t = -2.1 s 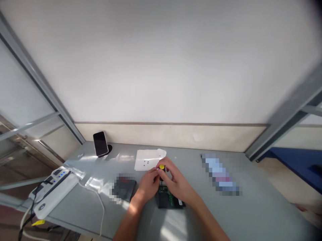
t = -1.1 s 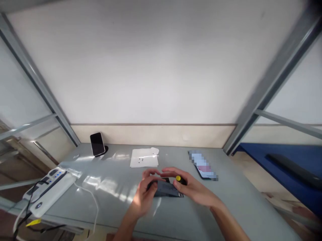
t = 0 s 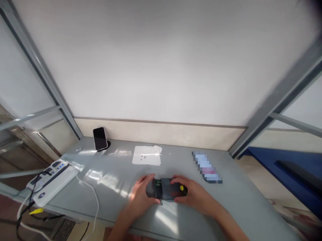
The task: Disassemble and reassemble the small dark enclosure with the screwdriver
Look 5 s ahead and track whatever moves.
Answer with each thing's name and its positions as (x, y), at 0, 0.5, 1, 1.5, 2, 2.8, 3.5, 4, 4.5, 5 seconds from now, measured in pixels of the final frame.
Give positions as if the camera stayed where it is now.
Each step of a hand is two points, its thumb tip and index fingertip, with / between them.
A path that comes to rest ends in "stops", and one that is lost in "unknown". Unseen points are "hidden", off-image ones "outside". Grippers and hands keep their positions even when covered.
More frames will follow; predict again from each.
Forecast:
black and yellow screwdriver: (183, 189) (175, 191) (180, 155) (162, 156) (160, 156) (169, 154) (170, 155) (171, 155) (174, 151) (179, 160)
dark enclosure body with circuit board: (161, 189) (160, 192) (157, 186) (154, 184) (158, 182) stops
dark vented enclosure cover: (171, 188) (164, 188) (158, 182) (154, 179) (158, 178) stops
left hand: (159, 202)/(154, 175) (161, 205)/(159, 181) (149, 186)/(149, 181) (145, 183)/(145, 178) (151, 181)/(151, 180) (154, 152)/(155, 152) (154, 154)/(154, 157) (155, 157)/(157, 159) (162, 162)/(163, 157) (168, 176)/(171, 170)
right hand: (176, 201)/(170, 186) (172, 194)/(167, 180) (184, 147)/(178, 148) (167, 155)/(165, 153) (165, 156)/(163, 153) (177, 152)/(173, 152) (178, 151)/(174, 152) (179, 151)/(176, 152) (180, 149)/(179, 143) (183, 153)/(180, 148)

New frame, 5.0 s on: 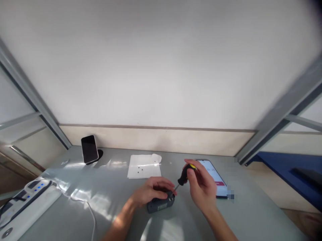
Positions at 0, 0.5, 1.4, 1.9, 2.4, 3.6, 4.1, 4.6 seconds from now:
black and yellow screwdriver: (184, 177) (184, 177) (195, 181) (191, 173) (195, 174) (192, 180) (192, 179) (194, 176)
dark enclosure body with circuit board: (161, 204) (160, 203) (173, 208) (177, 204) (178, 208) stops
dark vented enclosure cover: (160, 199) (160, 199) (174, 205) (178, 198) (179, 206) stops
left hand: (171, 198)/(174, 187) (171, 198)/(171, 191) (171, 187)/(176, 190) (186, 206)/(182, 187) outside/(186, 189) (189, 235)/(187, 189) unknown
right hand: (188, 168)/(184, 162) (188, 169)/(184, 161) (197, 171)/(195, 165) (192, 165)/(187, 158) (198, 168)/(196, 162) (196, 172)/(190, 173) (193, 169)/(189, 172) (188, 170)/(191, 169)

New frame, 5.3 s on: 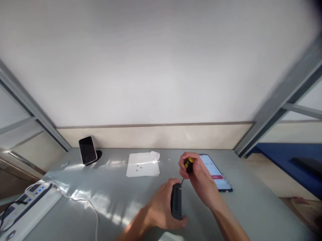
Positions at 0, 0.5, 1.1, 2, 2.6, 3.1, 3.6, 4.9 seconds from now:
black and yellow screwdriver: (188, 169) (188, 169) (184, 170) (185, 173) (184, 171) (186, 167) (186, 165) (181, 169)
left hand: (186, 223)/(182, 185) (190, 228)/(182, 185) (194, 230)/(182, 186) (192, 229)/(183, 186) (190, 228)/(183, 186) (188, 226)/(182, 186) (189, 225)/(182, 186) unknown
right hand: (194, 161)/(183, 160) (193, 160)/(184, 163) (184, 157)/(182, 159) (184, 159)/(182, 162) (186, 159)/(179, 162) (190, 158)/(180, 156) (190, 156)/(182, 154) (175, 163)/(178, 162)

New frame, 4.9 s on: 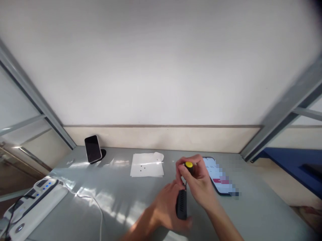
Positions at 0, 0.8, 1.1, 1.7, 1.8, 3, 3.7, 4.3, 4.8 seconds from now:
black and yellow screwdriver: (187, 171) (194, 168) (200, 170) (197, 169) (195, 166) (163, 170) (182, 160) (177, 163) (177, 163)
dark enclosure body with circuit board: hidden (181, 203) (181, 203) (180, 203) (180, 202) (167, 191) stops
dark vented enclosure cover: hidden (182, 201) (182, 202) (181, 201) (181, 201) (165, 186) (166, 181) stops
right hand: (182, 165)/(184, 164) (199, 156)/(188, 155) (196, 157)/(196, 162) (200, 155)/(195, 159) (199, 154)/(194, 155) (168, 168)/(168, 168) (191, 155)/(187, 160) (184, 156)/(182, 162) (184, 156)/(182, 162)

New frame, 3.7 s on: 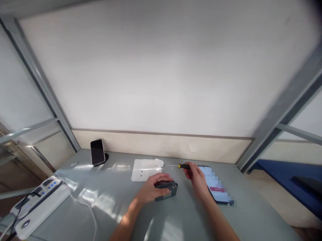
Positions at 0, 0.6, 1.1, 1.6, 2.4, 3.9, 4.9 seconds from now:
black and yellow screwdriver: (181, 166) (176, 169) (176, 169) (176, 169) (175, 166) (176, 175) (172, 176)
left hand: (170, 192)/(169, 177) (159, 171)/(160, 171) (159, 172)/(158, 172) (159, 173)/(158, 174) (157, 172)/(156, 173) (163, 202)/(167, 191) (162, 206)/(166, 191)
right hand: (189, 161)/(185, 167) (183, 163)/(181, 169) (182, 162)/(181, 169) (182, 162)/(181, 167) (182, 162)/(181, 159) (183, 168)/(181, 161) (178, 172)/(174, 164)

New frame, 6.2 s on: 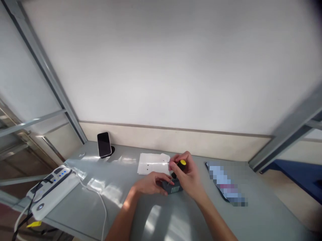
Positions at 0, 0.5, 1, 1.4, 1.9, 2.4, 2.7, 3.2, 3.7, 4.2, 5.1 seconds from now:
black and yellow screwdriver: (178, 169) (192, 167) (195, 179) (189, 179) (186, 179) (197, 167) (196, 167) (196, 168) (195, 168) (192, 169) (183, 167)
dark enclosure body with circuit board: (173, 187) (179, 185) (179, 183) (178, 183) (177, 182) (180, 183) (180, 182) (180, 183) stops
dark vented enclosure cover: (172, 183) (178, 179) (179, 178) (178, 177) (177, 177) (179, 177) (180, 176) (181, 177) (181, 177) (178, 177) (179, 179)
left hand: (170, 199)/(173, 186) (176, 195)/(172, 186) (175, 188)/(168, 182) (173, 184)/(169, 180) (168, 171)/(167, 173) (173, 178)/(174, 172) (175, 177)/(175, 176) (174, 176)/(174, 178) (174, 177)/(172, 178) (179, 190)/(176, 168) (177, 182)/(177, 174)
right hand: (172, 161)/(176, 164) (196, 156)/(195, 159) (194, 166)/(193, 166) (185, 170)/(186, 172) (181, 172)/(183, 174) (203, 158)/(203, 161) (202, 158)/(202, 161) (202, 158)/(202, 161) (202, 158)/(201, 161) (196, 160)/(198, 163) (182, 162)/(178, 161)

